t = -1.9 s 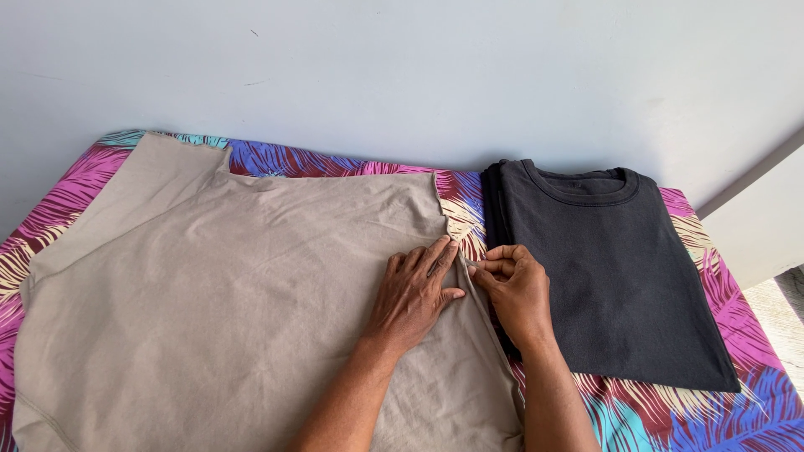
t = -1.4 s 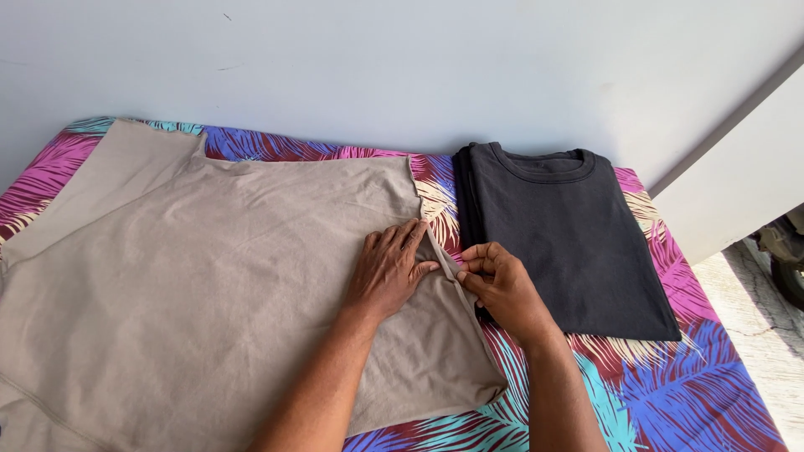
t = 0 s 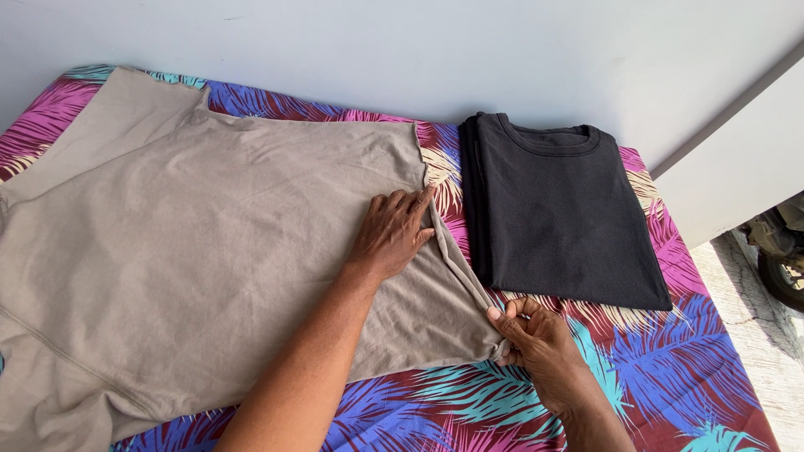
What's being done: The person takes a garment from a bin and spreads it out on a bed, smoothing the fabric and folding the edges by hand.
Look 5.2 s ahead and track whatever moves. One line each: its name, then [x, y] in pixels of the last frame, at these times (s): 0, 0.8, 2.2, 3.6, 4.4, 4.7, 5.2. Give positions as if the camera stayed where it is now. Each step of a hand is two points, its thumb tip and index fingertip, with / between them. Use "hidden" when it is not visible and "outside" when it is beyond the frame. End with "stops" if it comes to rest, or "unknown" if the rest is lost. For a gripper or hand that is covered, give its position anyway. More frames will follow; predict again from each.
beige T-shirt: [220, 257] [235, 245] [234, 256] [245, 262] [251, 254] [218, 259] [214, 284]
left hand: [433, 233]/[435, 185] [490, 353]/[501, 338] [307, 240]/[281, 208] [186, 284]/[138, 242] [159, 417]/[117, 337] outside outside/[33, 412]
right hand: [490, 310]/[509, 319] [508, 336]/[517, 330] [386, 261]/[396, 226] [430, 134]/[424, 131] [368, 153]/[359, 114] [152, 441]/[123, 379] [103, 380]/[125, 386]

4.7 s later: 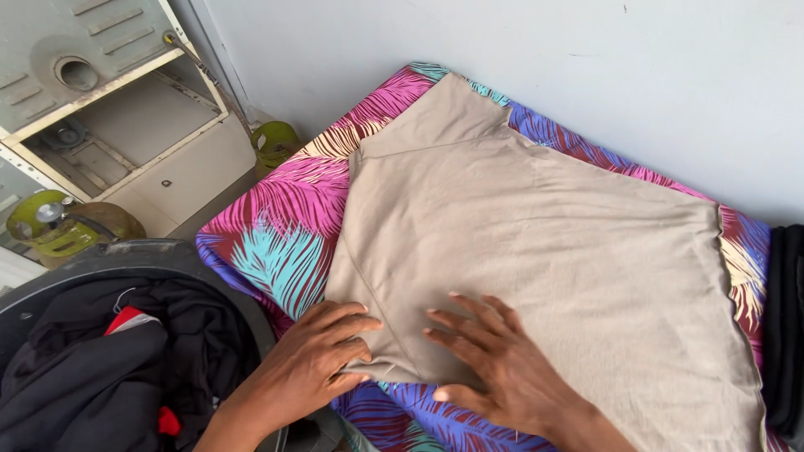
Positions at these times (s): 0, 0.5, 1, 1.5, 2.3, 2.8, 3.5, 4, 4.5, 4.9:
beige T-shirt: [528, 276] [524, 298] [516, 298] [512, 293] [515, 292] [519, 288] [515, 288] [515, 282] stops
left hand: [371, 378]/[361, 362] [349, 428]/[362, 322] [331, 343]/[336, 339] [327, 357]/[312, 373] [312, 401]/[279, 419] [349, 310]/[334, 298] outside/[367, 364] [307, 393]/[315, 396] [323, 449]/[308, 412] [345, 188]/[339, 199]
right hand: [435, 397]/[425, 334] [410, 325]/[412, 335] [379, 352]/[384, 348] [381, 348]/[389, 347] [406, 368]/[408, 365] [369, 399]/[392, 408] [402, 374]/[390, 369] [380, 385]/[360, 359] [374, 417]/[358, 404] outside/[333, 426]

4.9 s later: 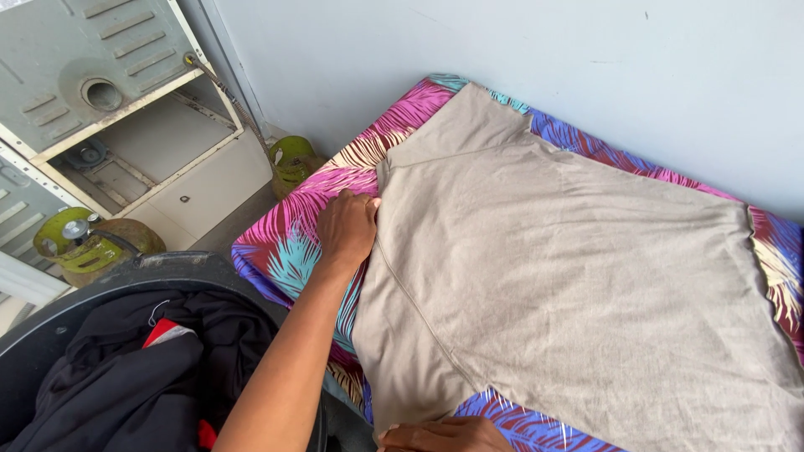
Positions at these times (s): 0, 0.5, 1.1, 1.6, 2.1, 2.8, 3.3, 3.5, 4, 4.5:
beige T-shirt: [555, 286] [550, 279] [538, 269] [541, 273] [540, 270] [528, 272] [513, 248] [521, 240] [528, 236] [538, 258]
left hand: [376, 199]/[369, 210] [400, 210]/[388, 190] [387, 193]/[350, 152] [393, 157]/[384, 156] [383, 149]/[375, 135] [479, 146]/[487, 125] [466, 100]/[458, 98] [450, 81]/[447, 81] [526, 88]/[512, 70] [543, 226]/[539, 196]
right hand: outside/[383, 437] [415, 276]/[416, 237] [404, 300]/[393, 251] [408, 292]/[397, 249] [418, 278]/[406, 241] [648, 204]/[644, 194] [699, 201]/[703, 202] [730, 199]/[723, 203] [697, 180]/[706, 164] [663, 230]/[682, 209]

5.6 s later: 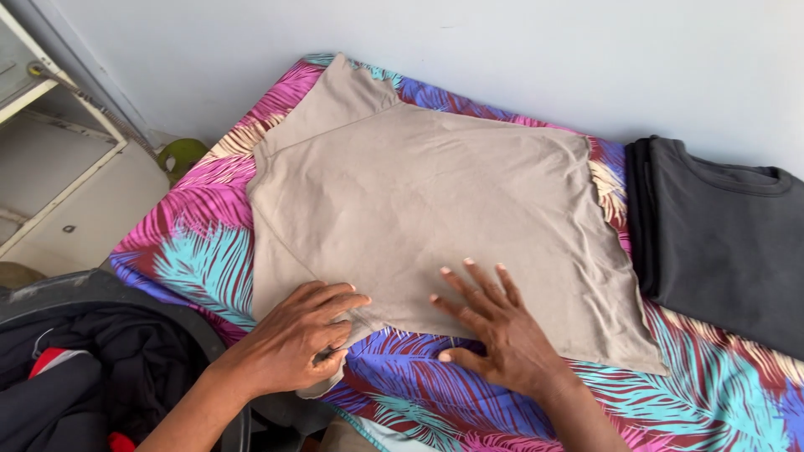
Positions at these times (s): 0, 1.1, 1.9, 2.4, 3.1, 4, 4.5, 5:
beige T-shirt: [427, 226] [427, 214] [407, 205] [413, 208] [418, 202] [419, 223] [422, 231] [426, 227]
left hand: [339, 350]/[325, 349] [452, 243]/[440, 217] [374, 246]/[368, 199] [367, 147]/[352, 129] [340, 66]/[334, 63] [289, 169]/[292, 146] [293, 125]/[297, 118] [324, 143]/[317, 134]
right hand: [439, 355]/[432, 298] [527, 242]/[539, 214] [532, 180]/[543, 155] [560, 141]/[576, 131] [556, 136]/[562, 135] [590, 204]/[592, 200] [574, 157]/[579, 138] [590, 145]/[604, 167]

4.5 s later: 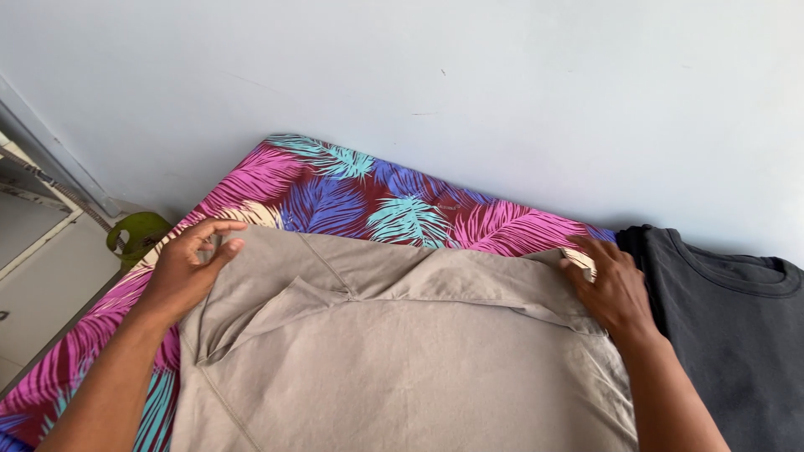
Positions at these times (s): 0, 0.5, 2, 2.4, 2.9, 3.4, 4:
beige T-shirt: [396, 362] [402, 344] [387, 354] [393, 354] [402, 346] [407, 347] [391, 352]
left hand: [239, 241]/[246, 229] [282, 247]/[276, 234] [303, 302]/[299, 291] [307, 317]/[295, 314] [250, 228]/[241, 234] [245, 226]/[234, 229] [336, 363]/[326, 340]
right hand: [566, 263]/[569, 237] [580, 240]/[597, 264] [506, 307]/[500, 264] [545, 324]/[512, 304] [570, 254]/[569, 260] [585, 255]/[588, 259] [534, 301]/[538, 301]

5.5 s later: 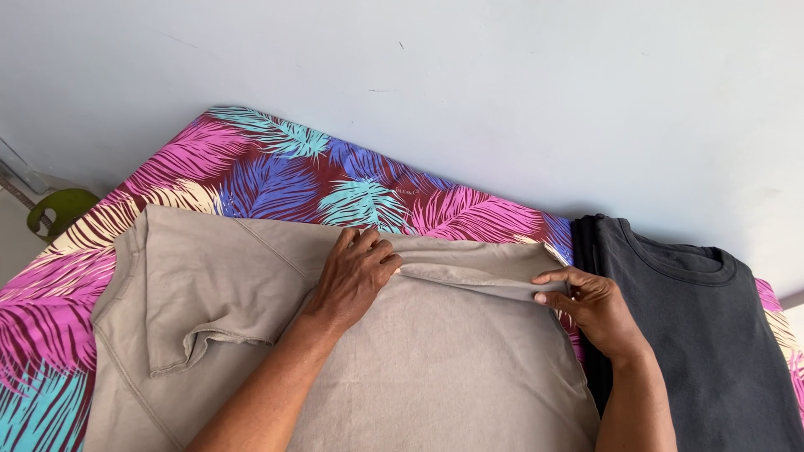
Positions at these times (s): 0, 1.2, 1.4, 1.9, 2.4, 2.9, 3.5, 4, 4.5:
beige T-shirt: [345, 345] [334, 347] [338, 348] [340, 347] [337, 347] [336, 341] [338, 335] [341, 337] [344, 329]
left hand: [392, 268]/[389, 266] [412, 281]/[399, 275] [441, 310]/[430, 285] [514, 295]/[496, 275] [492, 324]/[494, 306] [450, 300]/[443, 297] [369, 291]/[359, 278] [385, 281]/[363, 287] [357, 278]/[344, 240]
right hand: [538, 302]/[536, 284] [563, 258]/[552, 250] [572, 250]/[559, 246] [572, 267]/[556, 269] [559, 280]/[546, 280] [534, 268]/[529, 247] [465, 309]/[473, 288] [475, 304]/[488, 310] [473, 262]/[475, 233]

